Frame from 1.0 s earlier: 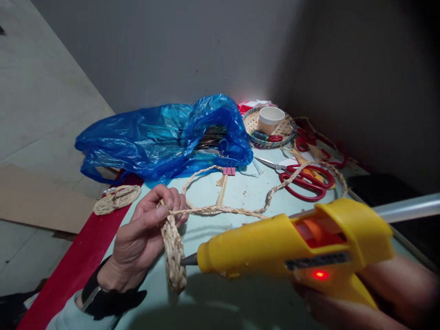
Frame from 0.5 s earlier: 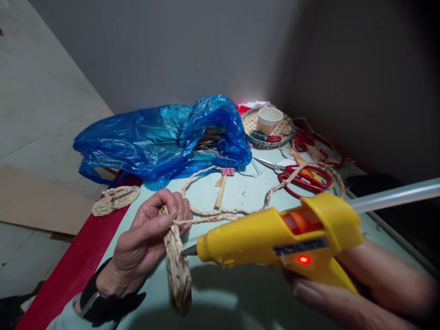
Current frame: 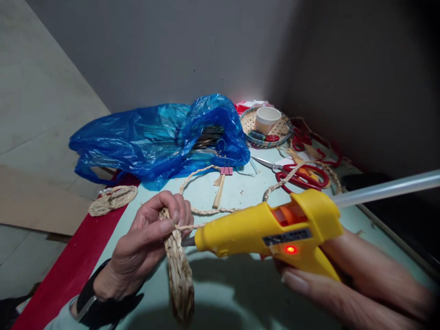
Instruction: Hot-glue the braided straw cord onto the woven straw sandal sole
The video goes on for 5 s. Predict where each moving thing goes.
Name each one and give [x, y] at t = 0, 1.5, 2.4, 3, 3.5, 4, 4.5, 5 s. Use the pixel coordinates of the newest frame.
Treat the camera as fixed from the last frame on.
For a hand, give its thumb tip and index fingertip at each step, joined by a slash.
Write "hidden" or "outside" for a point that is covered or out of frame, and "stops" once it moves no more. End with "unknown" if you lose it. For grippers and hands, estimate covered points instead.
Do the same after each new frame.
yellow hot glue gun: hidden hidden [297, 260] [296, 267] [308, 303] outside stops
woven straw sandal sole: [179, 270] [175, 234] [164, 236] [156, 226] [189, 268] [192, 250] [195, 248] [193, 245]
braided straw cord: [213, 216] [199, 203] [191, 207] [231, 235] [268, 245] [214, 223] [342, 232] [334, 234]
left hand: [173, 221]/[171, 224] [169, 199]/[165, 202] [151, 205]/[151, 202] [144, 198]/[144, 196] [172, 222]/[173, 217] [183, 212]/[184, 212] [187, 215]/[186, 215] [192, 212]/[189, 213]

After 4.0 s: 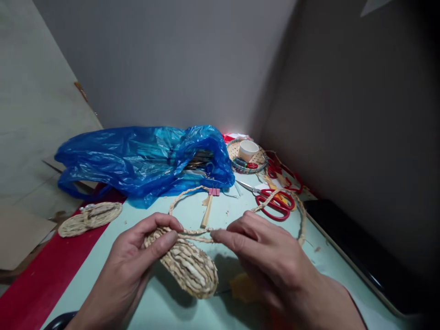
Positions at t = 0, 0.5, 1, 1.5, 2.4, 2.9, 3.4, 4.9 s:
woven straw sandal sole: [186, 264] [188, 262] [186, 260] [186, 258] [193, 263] [194, 262] [197, 264] [203, 251]
braided straw cord: [206, 238] [295, 242] [291, 244] [295, 255] [308, 254] [306, 247] [309, 249] [315, 242]
left hand: [180, 228]/[178, 229] [181, 231]/[178, 232] [186, 229]/[181, 230] [189, 231]/[185, 233] [198, 238]/[198, 239] [193, 243]/[191, 246] [188, 245]/[192, 245] [199, 250]/[201, 232]
right hand: [243, 245]/[214, 240] [235, 263]/[216, 264] [227, 266]/[214, 265] [199, 284]/[194, 246] [218, 275]/[202, 247] [216, 292]/[210, 234] [219, 285]/[214, 255] [232, 262]/[215, 242]

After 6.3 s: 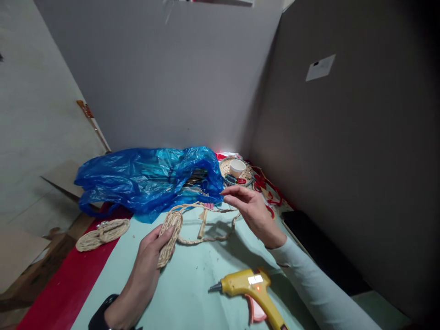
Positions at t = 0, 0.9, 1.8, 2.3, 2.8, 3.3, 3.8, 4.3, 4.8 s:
woven straw sandal sole: [170, 238] [169, 235] [176, 236] [181, 237] [182, 235] [206, 236] [209, 244] [206, 245] [212, 227]
braided straw cord: [210, 207] [207, 195] [215, 194] [219, 193] [216, 193] [234, 195] [235, 199] [232, 201] [237, 195]
left hand: [179, 227]/[178, 227] [166, 227]/[173, 217] unknown
right hand: [223, 196]/[221, 194] [226, 203]/[222, 202] [209, 206]/[208, 209] [213, 207]/[217, 219] [206, 217]/[206, 224] [210, 215]/[219, 223] [207, 225]/[215, 232] [205, 227]/[211, 233] [215, 208]/[214, 213]

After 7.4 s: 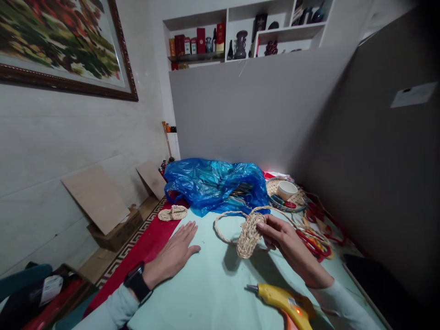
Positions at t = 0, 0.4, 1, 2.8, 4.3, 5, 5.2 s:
woven straw sandal sole: [250, 236] [248, 236] [245, 242] [226, 243] [252, 249] [251, 254] [250, 254]
braided straw cord: [275, 209] [274, 209] [276, 215] [259, 187] [271, 198] stops
left hand: [201, 249]/[203, 234] [183, 256]/[193, 258] [224, 239]/[220, 244] [233, 221]/[225, 215] [242, 231]/[241, 227] [239, 231]/[240, 232] [246, 235]/[244, 229]
right hand: [256, 222]/[263, 233] [255, 222]/[252, 225] [251, 226]/[246, 225] [261, 150]/[259, 150] [259, 235]/[257, 238] [256, 242]/[256, 240] [253, 244]/[253, 242]

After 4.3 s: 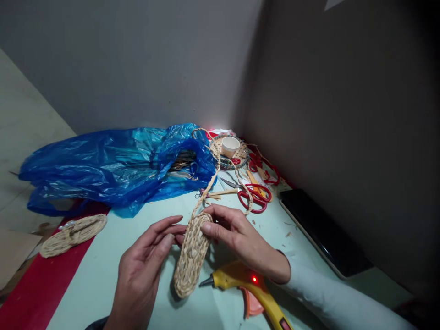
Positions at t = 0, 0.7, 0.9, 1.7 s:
woven straw sandal sole: [192, 255] [192, 262] [191, 264] [176, 256]
right hand: [200, 227]/[199, 231] [195, 246]/[196, 239] [192, 248]/[193, 241] [321, 293]/[322, 312]

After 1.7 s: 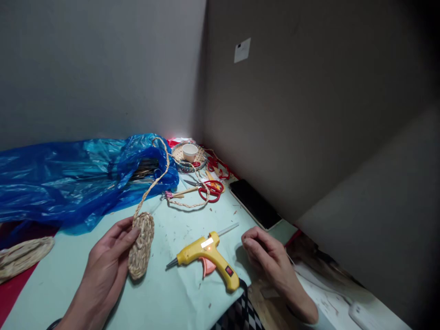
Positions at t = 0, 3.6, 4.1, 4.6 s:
yellow hot glue gun: [205, 251] hidden hidden [194, 195]
woven straw sandal sole: [141, 246] [142, 237] stops
braided straw cord: [166, 168] [168, 176] stops
left hand: [145, 226]/[139, 218] [136, 234]/[135, 224] stops

